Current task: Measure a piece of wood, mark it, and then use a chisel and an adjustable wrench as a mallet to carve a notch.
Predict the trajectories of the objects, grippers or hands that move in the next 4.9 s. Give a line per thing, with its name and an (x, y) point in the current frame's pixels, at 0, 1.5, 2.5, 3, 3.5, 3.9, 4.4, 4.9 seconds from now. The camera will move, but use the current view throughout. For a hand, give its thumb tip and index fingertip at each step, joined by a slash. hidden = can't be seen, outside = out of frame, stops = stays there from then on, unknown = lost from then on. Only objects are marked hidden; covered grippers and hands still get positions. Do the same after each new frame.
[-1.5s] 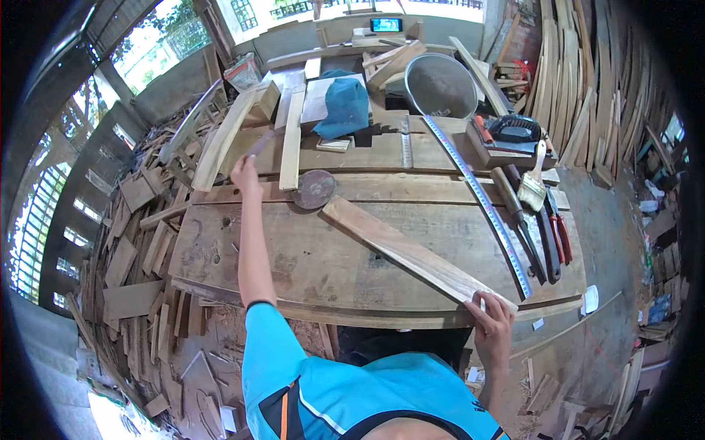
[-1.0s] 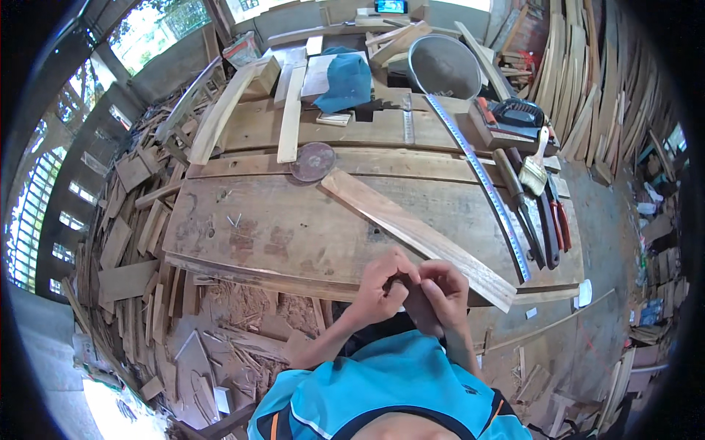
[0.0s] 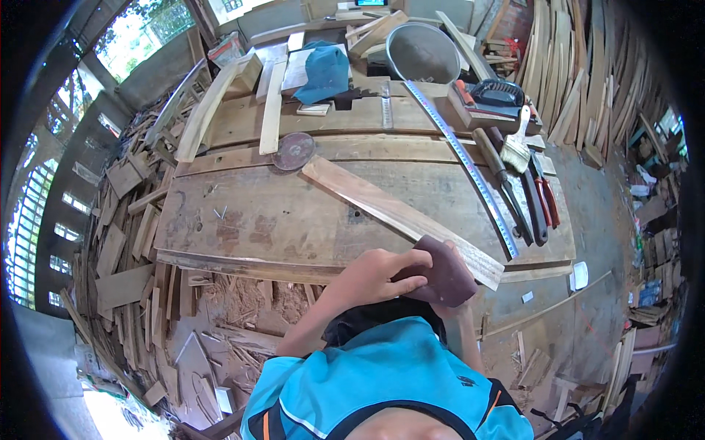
wooden plank: (404, 217) (410, 197) (434, 226) (424, 210) (432, 242) (425, 217) (425, 228) (434, 227)
folded maroon sandpaper: (443, 273) (442, 257) (398, 159) (452, 278) (394, 174) (451, 256) (413, 217) (400, 165)
left hand: (422, 283)/(426, 262) (382, 132)/(376, 131) (379, 135)/(373, 137) (384, 138)/(373, 144) (376, 136)/(369, 142) (374, 133)/(369, 138) (370, 138)/(365, 141) (377, 134)/(372, 137)
right hand: (455, 258)/(438, 251) (431, 273)/(431, 236) (386, 183)/(393, 151) (433, 294)/(447, 254) (385, 195)/(391, 161) (432, 276)/(442, 237) (400, 237)/(406, 200) (392, 179)/(399, 150)

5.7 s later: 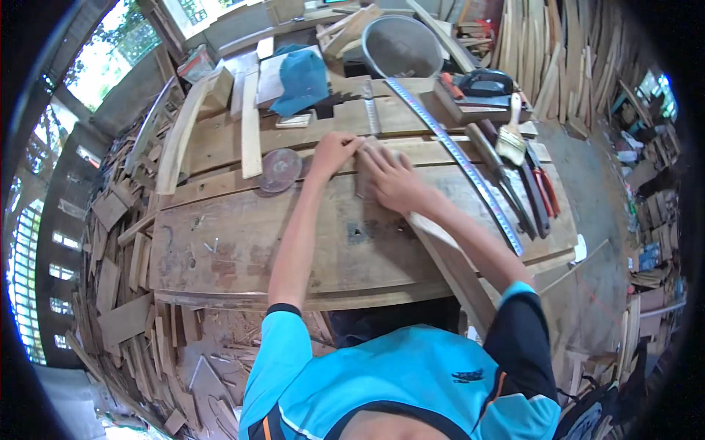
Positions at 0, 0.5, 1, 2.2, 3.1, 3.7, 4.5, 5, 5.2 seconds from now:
wooden plank: (430, 233) (418, 218) (410, 216) (429, 235) (434, 223) (424, 212) (426, 211) (417, 213) (425, 213)
folded maroon sandpaper: (377, 170) (432, 279) (408, 253) (392, 192) (371, 169) (408, 211) (451, 233) (419, 235) (480, 279)
left hand: (358, 140)/(354, 141) (359, 143)/(354, 145) (348, 146)/(343, 147) (358, 142)/(354, 141) (354, 140)/(352, 139) (343, 140)/(343, 136) (345, 137)/(345, 135) (335, 143)/(334, 139) (347, 140)/(347, 136)
right hand: (373, 189)/(367, 156) (426, 301)/(413, 264) (407, 277)/(398, 238) (385, 215)/(382, 177) (368, 193)/(362, 155) (405, 237)/(392, 197) (442, 251)/(442, 214) (417, 257)/(418, 218) (465, 299)/(474, 258)

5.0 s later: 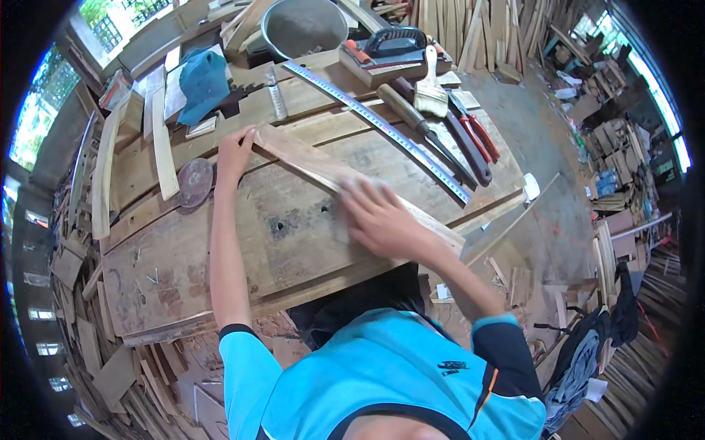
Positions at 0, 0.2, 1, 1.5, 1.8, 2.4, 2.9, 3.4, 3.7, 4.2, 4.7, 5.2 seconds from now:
wooden plank: (352, 185) (361, 183) (375, 179) (352, 187) (356, 177) (357, 163) (363, 151) (347, 178) (354, 174) (346, 173) (363, 181) (397, 213)
folded maroon sandpaper: (355, 207) (430, 240) (440, 254) (287, 177) (429, 252) (308, 173) (335, 172) (390, 201) (356, 179) (400, 204) (290, 138) (352, 180)
left hand: (254, 130)/(254, 127) (266, 124)/(266, 121) (269, 119)/(270, 116) (254, 123)/(254, 119) (251, 122)/(250, 118) (247, 127)/(246, 121) (251, 125)/(251, 120) (246, 129)/(245, 124) (264, 126)/(264, 122) (260, 128)/(260, 124) (270, 130)/(271, 127) (287, 132)/(285, 125)
right hand: (358, 230)/(350, 189) (419, 264)/(419, 220) (430, 275)/(433, 231) (291, 200)/(290, 168) (425, 270)/(422, 239) (307, 200)/(302, 171) (327, 193)/(325, 162) (387, 220)/(382, 180) (355, 198)/(339, 161) (395, 218)/(389, 182) (288, 152)/(279, 124) (350, 196)/(339, 162)

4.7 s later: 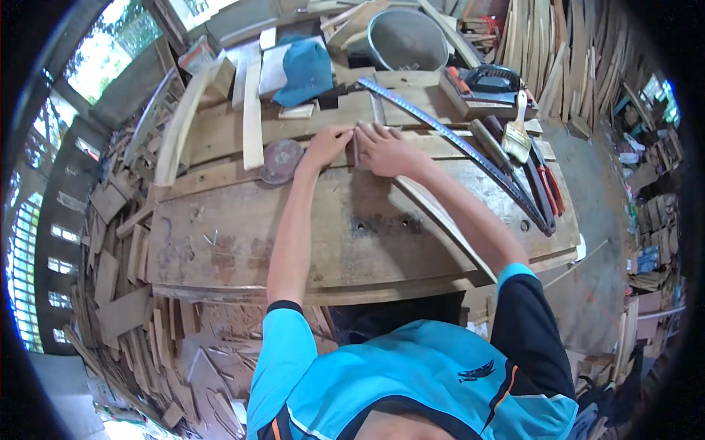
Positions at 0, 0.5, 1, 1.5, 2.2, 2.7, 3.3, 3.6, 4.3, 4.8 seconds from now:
wooden plank: (430, 202) (457, 237) (418, 208) (418, 205) (428, 200) (426, 202) (432, 204) (430, 201) (426, 205) (424, 218)
folded maroon sandpaper: (369, 146) (424, 202) (337, 151) (442, 233) (462, 188) stops
wooden-handled paintbrush: (518, 132) (518, 132) (518, 132) (518, 132) (521, 124) (472, 73) (385, 80) (392, 86) (387, 141) (362, 137)
left hand: (352, 134)/(353, 132) (370, 140)/(367, 132) (330, 133)/(334, 125) (329, 140)/(337, 131) (332, 132)/(340, 130) (331, 134)/(338, 133) (334, 135)/(341, 133) (335, 135)/(341, 133) (332, 126)/(336, 123) (220, 212)/(224, 202)
right hand: (367, 159)/(363, 130) (419, 214)/(415, 179) (341, 154)/(337, 128) (444, 240)/(432, 208) (512, 106)/(525, 88) (477, 55)/(476, 61) (381, 60)/(387, 64) (385, 68)/(392, 71) (388, 128)/(393, 132) (293, 239)/(301, 231)

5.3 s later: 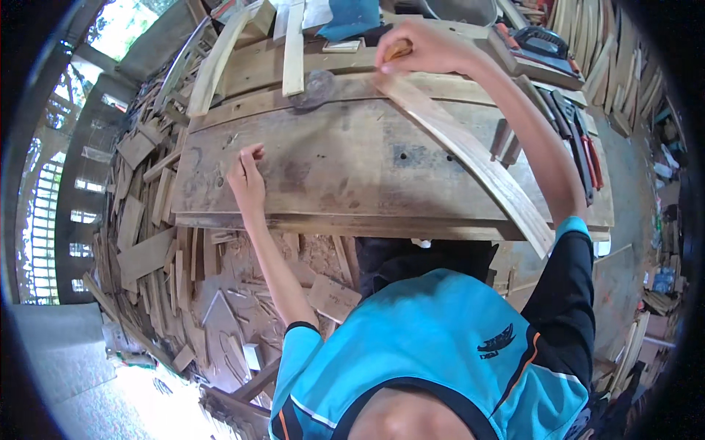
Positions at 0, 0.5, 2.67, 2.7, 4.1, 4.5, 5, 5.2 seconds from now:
wooden-handled paintbrush: (392, 59) (396, 52) (542, 194) (537, 181) (591, 220) (576, 217) (587, 211) (590, 210)
left hand: (246, 149)/(260, 146) (274, 146)/(273, 143) (373, 74)/(371, 70) (373, 74)/(371, 70) (359, 76)/(362, 73) stops
right hand: (382, 64)/(382, 60) (397, 57)/(396, 56) (549, 182)/(558, 176) (544, 172)/(553, 166) (621, 258)/(620, 259) (614, 241)/(612, 245) stops

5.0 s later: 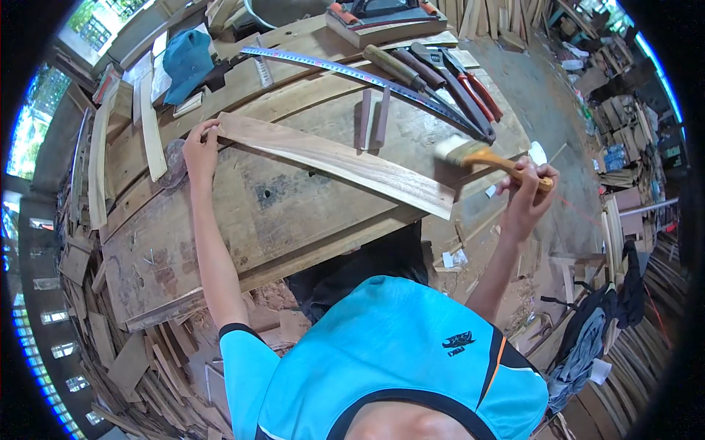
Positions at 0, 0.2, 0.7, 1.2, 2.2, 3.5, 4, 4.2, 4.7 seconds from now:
wooden-handled paintbrush: (485, 157) (488, 155) (489, 153) (490, 125) (493, 143) (483, 135) (507, 134) (499, 135) (491, 137)
right hand: (532, 165)/(534, 170) (529, 168)/(531, 173) (531, 123)/(535, 120) (526, 106)/(529, 103) (523, 106)/(527, 105) (505, 111)/(513, 109) (537, 103)/(542, 103) (539, 113)/(544, 113) (530, 120)/(537, 120)

